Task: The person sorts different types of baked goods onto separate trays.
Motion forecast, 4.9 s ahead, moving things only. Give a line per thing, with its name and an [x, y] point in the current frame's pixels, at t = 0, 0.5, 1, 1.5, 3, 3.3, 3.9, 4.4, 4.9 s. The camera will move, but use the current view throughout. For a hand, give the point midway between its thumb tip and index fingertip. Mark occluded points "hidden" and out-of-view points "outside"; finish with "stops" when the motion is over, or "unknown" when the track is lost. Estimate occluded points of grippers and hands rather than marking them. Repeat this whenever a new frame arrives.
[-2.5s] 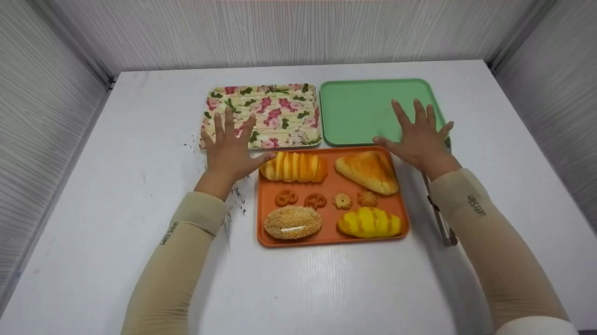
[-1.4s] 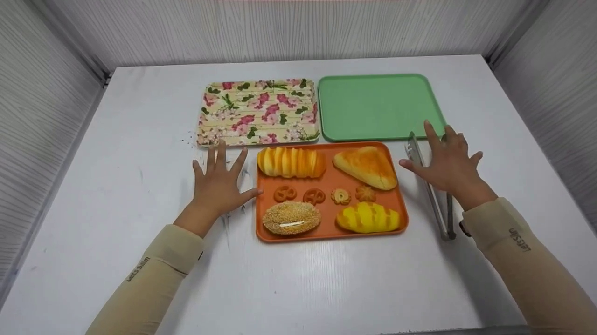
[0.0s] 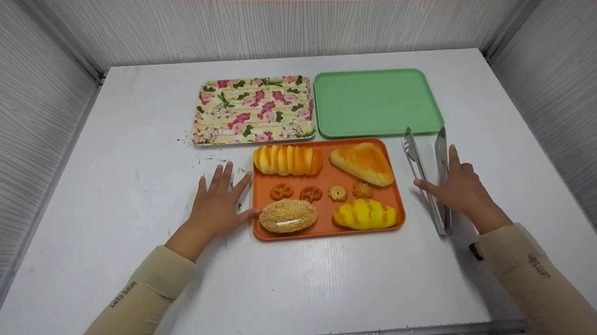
metal tongs: [433, 182] [433, 182] [433, 180] [444, 169] [409, 175] [409, 174] [411, 149] [416, 115] [422, 97]
triangular bread: [364, 163] [364, 163] [364, 163] [364, 163] [364, 163] [364, 163] [365, 137] [377, 105] [392, 87]
right hand: [429, 158] [428, 160] [429, 159] [440, 147] [393, 165] [391, 167] [396, 142] [404, 108] [414, 90]

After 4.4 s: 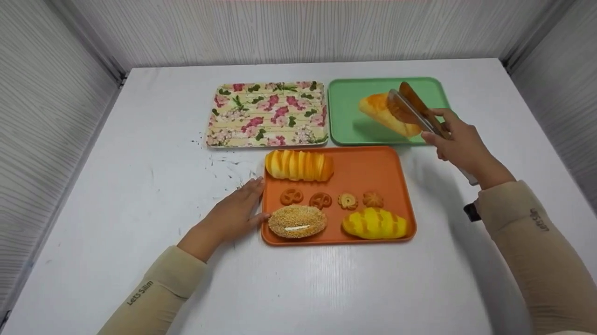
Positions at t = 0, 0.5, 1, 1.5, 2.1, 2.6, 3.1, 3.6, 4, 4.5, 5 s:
metal tongs: [432, 128] [439, 109] [443, 104] [445, 108] [453, 104] [439, 106] [425, 134] [423, 162] [425, 176] [423, 196] [423, 211]
triangular bread: [392, 114] [407, 96] [414, 95] [417, 98] stops
right hand: [419, 118] [430, 100] [433, 95] [435, 97] [442, 90] [429, 92] [412, 121] [407, 148] [407, 169] [409, 191] [408, 206]

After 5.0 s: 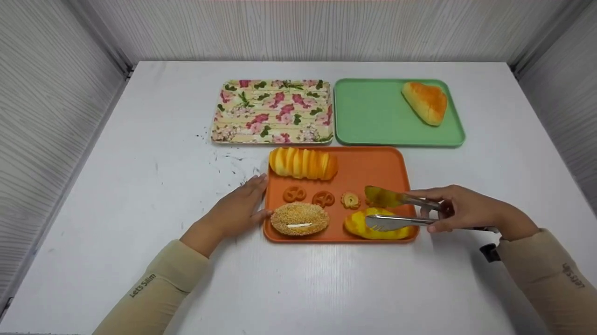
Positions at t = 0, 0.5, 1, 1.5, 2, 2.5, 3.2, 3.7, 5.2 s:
metal tongs: [426, 213] [425, 216] [428, 197] [443, 157] [449, 136] [451, 129] [452, 131] [455, 122] [367, 152]
yellow croissant: [377, 223] [377, 223] [376, 203] [394, 157] [405, 132] [414, 124] stops
right hand: [411, 207] [412, 212] [415, 194] [429, 154] [434, 133] [438, 125] [436, 127] [442, 120] [351, 146]

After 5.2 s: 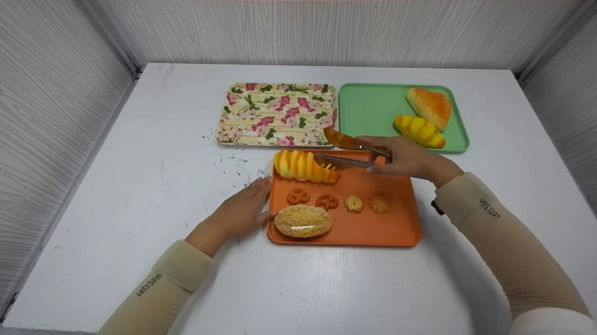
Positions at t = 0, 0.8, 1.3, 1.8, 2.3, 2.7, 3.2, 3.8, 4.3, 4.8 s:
metal tongs: [371, 156] [363, 165] [365, 161] [386, 127] [405, 108] [410, 107] [412, 110] [414, 107] [416, 104] [399, 123]
long ridged bread loaf: [307, 167] [307, 166] [309, 161] [335, 121] [364, 93] [376, 91] [381, 94] stops
right hand: [355, 150] [345, 160] [349, 156] [375, 125] [394, 102] [400, 100] [402, 102] [403, 100] [405, 98] [384, 116]

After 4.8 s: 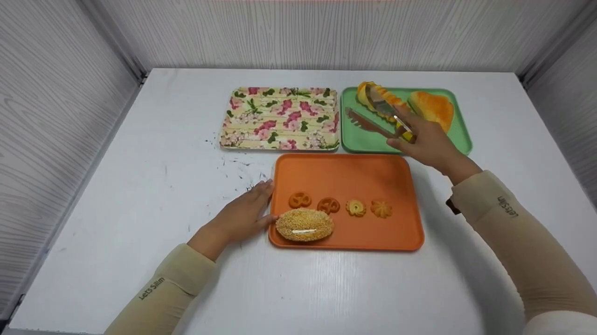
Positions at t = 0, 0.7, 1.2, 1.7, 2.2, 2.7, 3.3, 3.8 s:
metal tongs: [400, 127] [376, 176] [366, 208] [361, 220] [359, 219] [368, 191] [395, 150] [407, 144]
oval sesame bun: [305, 225] [305, 225] [305, 225] [305, 225] [304, 225] [315, 190] [349, 139] [368, 129]
right hand: [385, 120] [359, 168] [347, 200] [343, 213] [343, 216] [357, 186] [384, 146] [394, 136]

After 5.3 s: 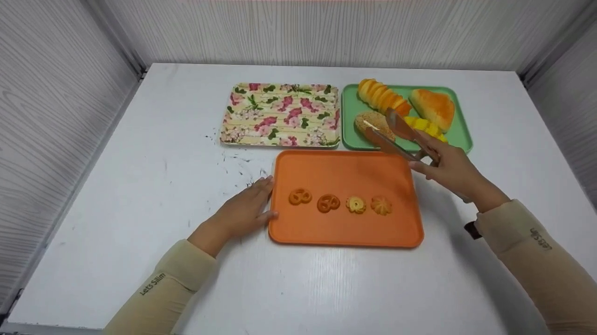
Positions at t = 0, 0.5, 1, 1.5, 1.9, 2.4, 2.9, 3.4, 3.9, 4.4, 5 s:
metal tongs: [421, 151] [421, 183] [424, 204] [426, 205] [425, 204] [423, 197] [398, 166] [376, 145] [361, 139] [360, 139] [366, 132]
brown swirl flower cookie: [382, 205] [382, 205] [382, 205] [382, 205] [380, 202] [377, 196] [354, 164] [338, 139] [326, 134] stops
right hand: [406, 143] [403, 177] [408, 199] [409, 201] [408, 200] [405, 193] [381, 163] [361, 140] [343, 131] [343, 131] [352, 127]

